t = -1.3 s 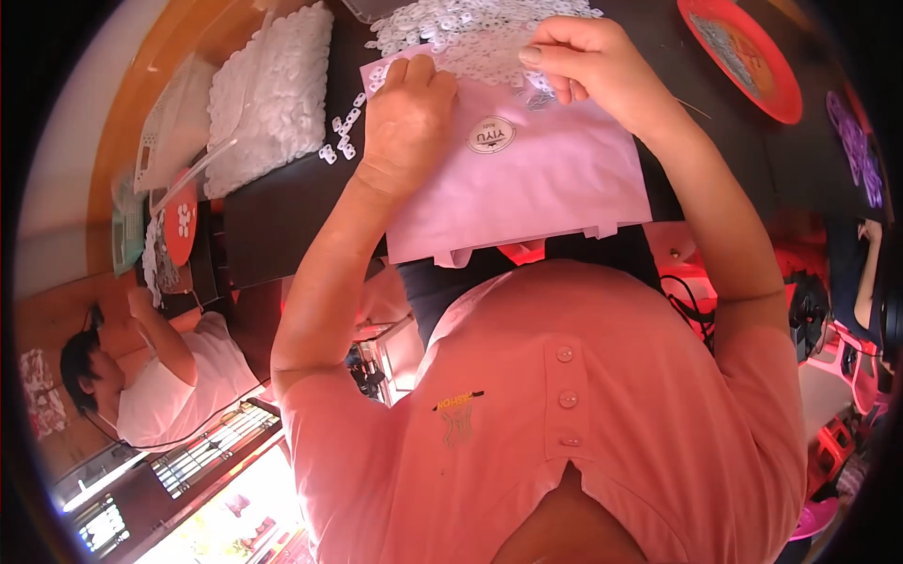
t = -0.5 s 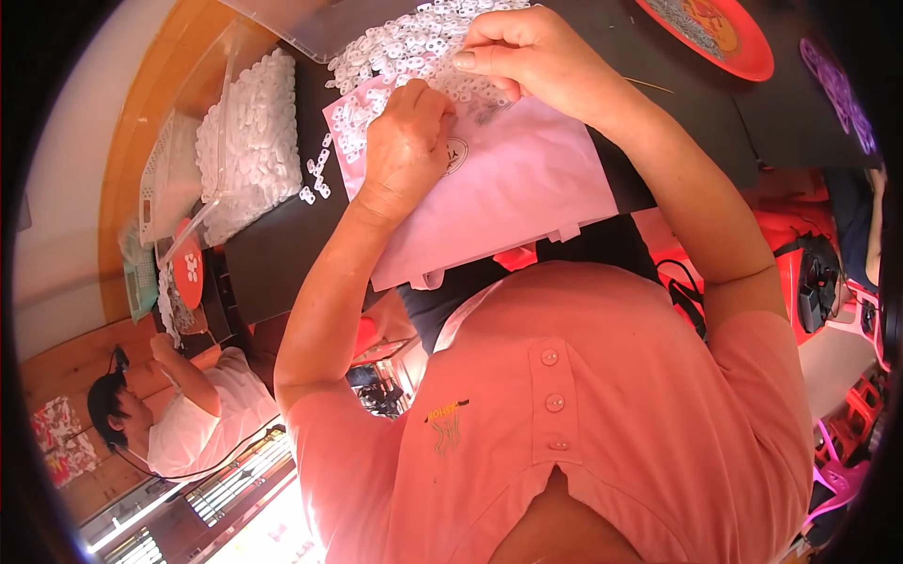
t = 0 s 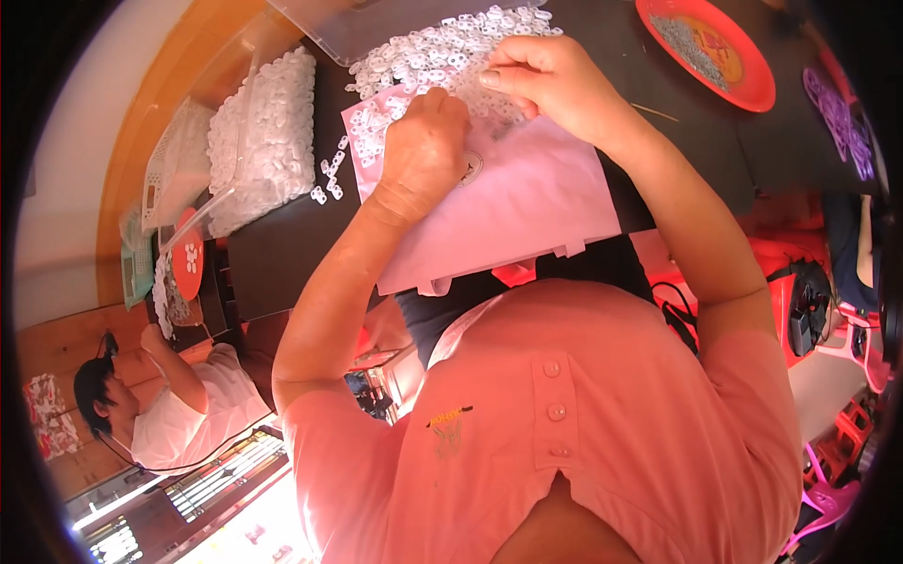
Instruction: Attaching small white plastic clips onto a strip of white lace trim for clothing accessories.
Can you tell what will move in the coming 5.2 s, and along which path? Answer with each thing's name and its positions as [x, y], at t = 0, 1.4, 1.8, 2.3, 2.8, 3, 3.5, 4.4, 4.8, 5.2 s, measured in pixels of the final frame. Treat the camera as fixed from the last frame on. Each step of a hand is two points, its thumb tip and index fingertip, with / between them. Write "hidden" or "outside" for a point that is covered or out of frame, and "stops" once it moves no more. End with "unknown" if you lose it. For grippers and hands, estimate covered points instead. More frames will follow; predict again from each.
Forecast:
small white plastic clip half: hidden hidden hidden hidden hidden [411, 92] [473, 80] stops
left hand: [458, 126]/[459, 124] [364, 113]/[366, 109] [358, 126]/[355, 119] [360, 125]/[356, 124] [369, 121]/[362, 121] [404, 93]/[401, 88] [482, 92]/[468, 69] [471, 92]/[475, 92] stops
right hand: [487, 80]/[501, 92] [492, 105]/[484, 99] [489, 116]/[484, 112] [481, 115]/[486, 111] [484, 113]/[487, 108] [486, 86]/[484, 82] [490, 84]/[487, 80] [488, 82]/[488, 75] stops

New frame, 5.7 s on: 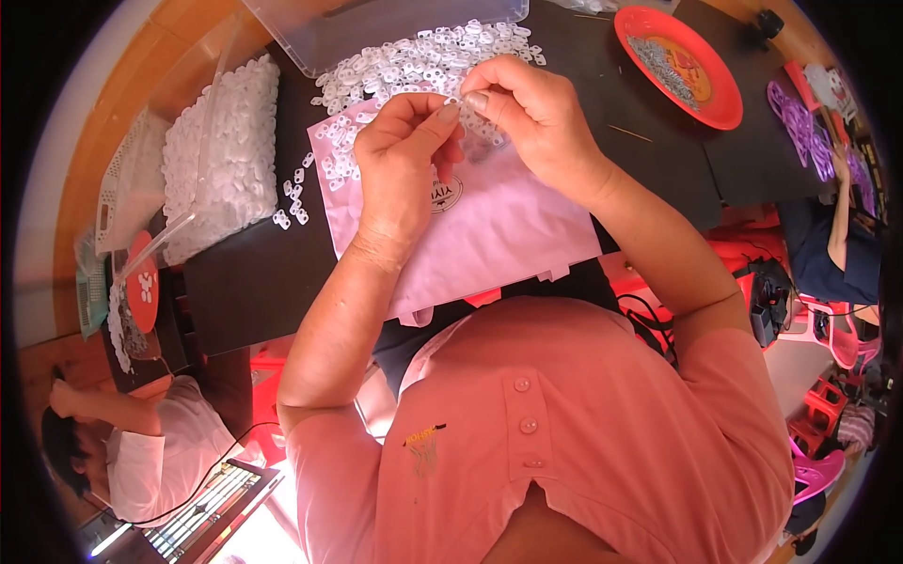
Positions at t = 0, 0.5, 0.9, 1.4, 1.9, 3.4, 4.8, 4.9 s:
small white plastic clip half with hole: hidden hidden hidden hidden hidden [363, 152] [439, 76] [441, 75]
left hand: [448, 109]/[451, 110] [450, 110]/[452, 113] [449, 111]/[450, 118] [443, 110]/[448, 114] [453, 108]/[456, 116] [336, 88]/[357, 81] [385, 85]/[392, 85] [390, 86]/[398, 88]
right hand: [485, 98]/[477, 90] [483, 103]/[475, 95] [476, 112]/[465, 109] [481, 106]/[473, 99] [475, 114]/[468, 110] [370, 155]/[363, 149] [450, 72]/[440, 78] [453, 69]/[443, 75]

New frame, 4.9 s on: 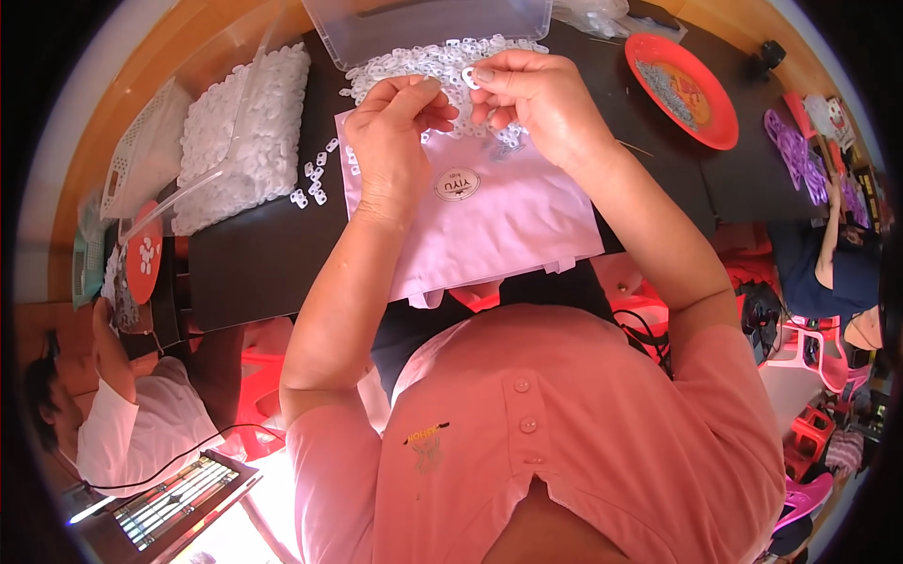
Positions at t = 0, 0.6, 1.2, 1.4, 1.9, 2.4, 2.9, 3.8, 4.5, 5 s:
small white plastic clip half: hidden hidden [459, 93] [459, 92] [462, 87] [582, 83] [584, 84] [580, 87] [498, 115] [439, 88]
small white plastic clip half with hole: [470, 78] [472, 76] [463, 84] [464, 85] [462, 81] [582, 83] [584, 84] [580, 87] [498, 115] [439, 88]
left hand: [423, 81]/[429, 85] [448, 95]/[452, 97] [459, 97]/[460, 101] [458, 97]/[461, 100] [459, 94]/[463, 99] [455, 87]/[459, 92] [468, 97]/[469, 104] [476, 108]/[475, 111] [512, 132]/[496, 112] [443, 92]/[426, 82]
right hand: [482, 73]/[471, 79] [483, 74]/[474, 80] [476, 84]/[469, 91] [477, 86]/[470, 93] [476, 87]/[472, 94] [582, 79]/[587, 77] [591, 82]/[595, 78] [575, 81]/[589, 88] [503, 104]/[514, 123] [510, 76]/[503, 95]

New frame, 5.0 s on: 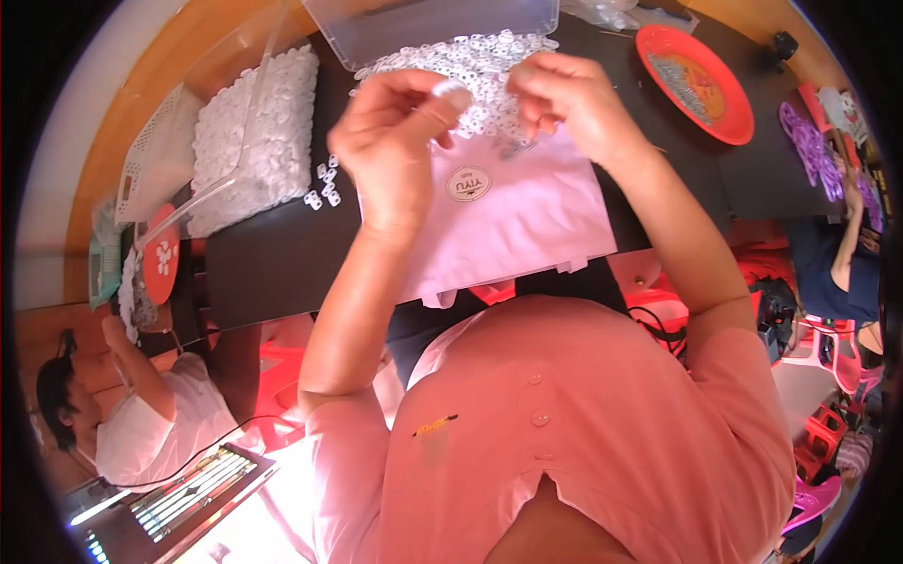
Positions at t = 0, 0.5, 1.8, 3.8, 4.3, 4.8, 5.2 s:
small white plastic clip half: [449, 89] [313, 134] hidden hidden hidden hidden hidden
small white plastic clip half with hole: [449, 89] [313, 134] hidden hidden hidden hidden hidden
left hand: [453, 93]/[435, 83] [346, 115]/[337, 102] [487, 142]/[493, 135] [493, 145]/[489, 140] [480, 111]/[484, 120] [460, 137]/[459, 125] [454, 143]/[451, 133]
right hand: [520, 74]/[515, 93] [532, 76]/[542, 98] [516, 82]/[525, 100] [513, 85]/[524, 100] [504, 114]/[495, 105] [518, 89]/[517, 96] [515, 98]/[506, 97]

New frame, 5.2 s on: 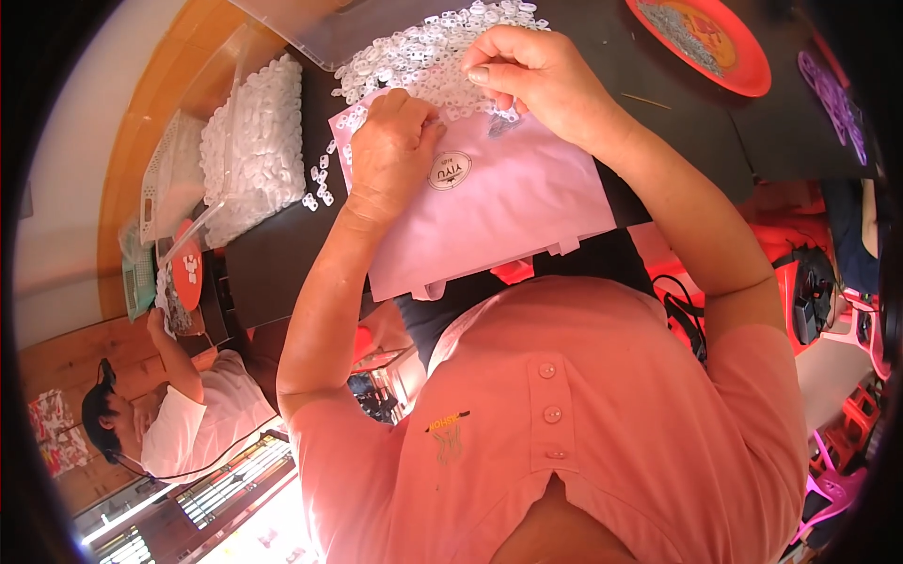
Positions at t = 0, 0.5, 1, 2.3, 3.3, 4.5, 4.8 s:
small white plastic clip half: hidden [438, 78] [423, 64] [423, 85] [432, 75] hidden hidden
left hand: [436, 129]/[430, 119] [423, 80]/[436, 88] [415, 68]/[431, 71] [422, 87]/[425, 90] [425, 82]/[435, 85] [477, 98]/[479, 97] [354, 81]/[370, 76]
right hand: [479, 74]/[470, 75] [479, 60]/[475, 64] [435, 57]/[437, 57] [445, 79]/[438, 78] [446, 74]/[448, 73] [375, 65]/[363, 69] [387, 48]/[390, 43]

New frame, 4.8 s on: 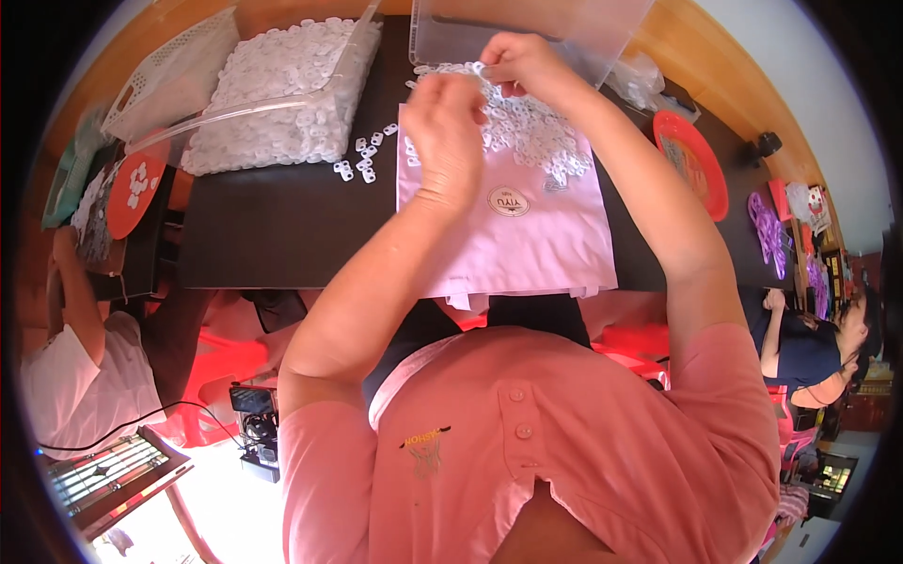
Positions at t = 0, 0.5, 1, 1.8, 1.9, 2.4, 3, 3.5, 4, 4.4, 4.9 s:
small white plastic clip half: hidden hidden hidden hidden [519, 103] [520, 105] [525, 104] [523, 105] [521, 109] [553, 105] [613, 148]
small white plastic clip half with hole: hidden [466, 132] [478, 152] [537, 101] [537, 100] [538, 99] [536, 101] [530, 101] [523, 107] [553, 105] [613, 148]
left hand: [478, 86]/[487, 91] [469, 77]/[492, 86] [477, 91]/[495, 99] [516, 104]/[515, 111] [517, 107]/[515, 113] [517, 109]/[516, 115] [524, 109]/[522, 113] [522, 108]/[519, 115] [518, 113]/[515, 121] [518, 104]/[521, 111] [526, 114]/[525, 121]
right hand: [485, 75]/[487, 73] [482, 137]/[481, 130] [479, 157]/[484, 150] [549, 103]/[538, 97] [548, 104]/[538, 98] [550, 103]/[539, 98] [546, 105]/[538, 100] [543, 106]/[533, 111] [531, 110]/[526, 125] [560, 105]/[557, 123] [615, 146]/[625, 148]

